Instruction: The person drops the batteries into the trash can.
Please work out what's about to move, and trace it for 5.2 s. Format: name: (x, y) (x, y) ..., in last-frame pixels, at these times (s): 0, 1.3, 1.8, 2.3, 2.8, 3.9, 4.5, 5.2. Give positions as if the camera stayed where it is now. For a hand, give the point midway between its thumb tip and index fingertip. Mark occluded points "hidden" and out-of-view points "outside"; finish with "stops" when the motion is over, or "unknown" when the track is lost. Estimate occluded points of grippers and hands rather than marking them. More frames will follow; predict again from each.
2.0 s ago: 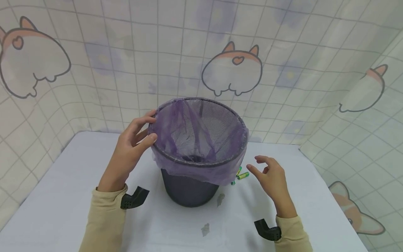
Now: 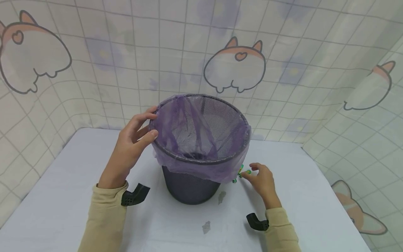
green and yellow battery: (246, 173) (246, 172) (248, 169) (250, 168) (251, 166) (253, 161) (254, 161) (256, 160)
right hand: (245, 168) (243, 170) (245, 166) (247, 165) (247, 163) (250, 160) stops

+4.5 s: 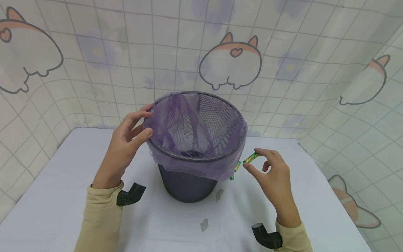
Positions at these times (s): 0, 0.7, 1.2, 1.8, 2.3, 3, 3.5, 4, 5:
green and yellow battery: (251, 158) (253, 157) (253, 155) (254, 147) (253, 142) (243, 138) (235, 135) (229, 126) hidden
right hand: (247, 157) (249, 157) (249, 154) (252, 147) (250, 143) (239, 139) (233, 136) (226, 127) (217, 124)

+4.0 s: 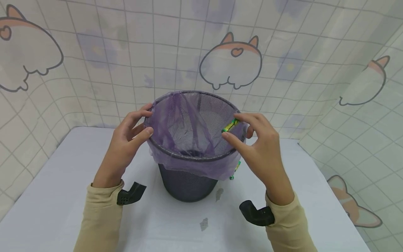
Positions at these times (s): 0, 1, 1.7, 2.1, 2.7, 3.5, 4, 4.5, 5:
right hand: (227, 127) (218, 123) (228, 125) (234, 127) (250, 134) (246, 145) (241, 150) (239, 152) (238, 154)

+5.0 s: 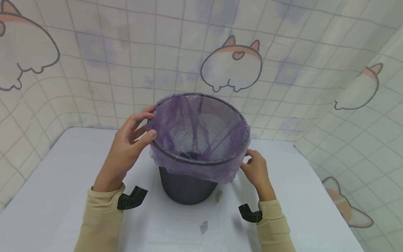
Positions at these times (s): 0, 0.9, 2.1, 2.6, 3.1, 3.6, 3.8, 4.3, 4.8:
right hand: (237, 156) (235, 159) (233, 162) (232, 164) (232, 161) (232, 161) (233, 162) (234, 160) (237, 154)

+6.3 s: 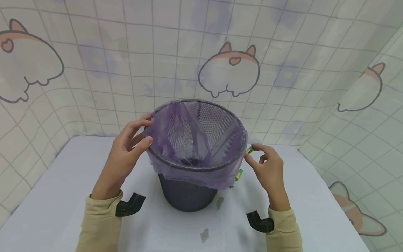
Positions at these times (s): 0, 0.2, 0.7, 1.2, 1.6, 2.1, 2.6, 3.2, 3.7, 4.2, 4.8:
green and yellow battery: (250, 150) (250, 150) (252, 148) (254, 148) (255, 147) (256, 148) (254, 146) (253, 141) (252, 135) (248, 131) (240, 128)
right hand: (247, 150) (247, 149) (249, 148) (252, 147) (253, 146) (254, 145) (252, 145) (251, 140) (249, 135) (246, 132) (238, 129)

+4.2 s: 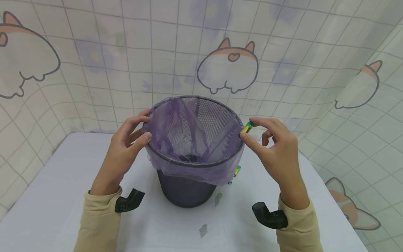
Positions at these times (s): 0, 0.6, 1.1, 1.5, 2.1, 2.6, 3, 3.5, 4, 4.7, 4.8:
green and yellow battery: (247, 128) (239, 125) (233, 123) (227, 124) (218, 125) hidden hidden hidden hidden hidden hidden
right hand: (244, 129) (237, 126) (231, 124) (226, 124) (216, 126) (219, 124) (229, 124) (237, 126) (242, 129) (248, 138) (248, 139)

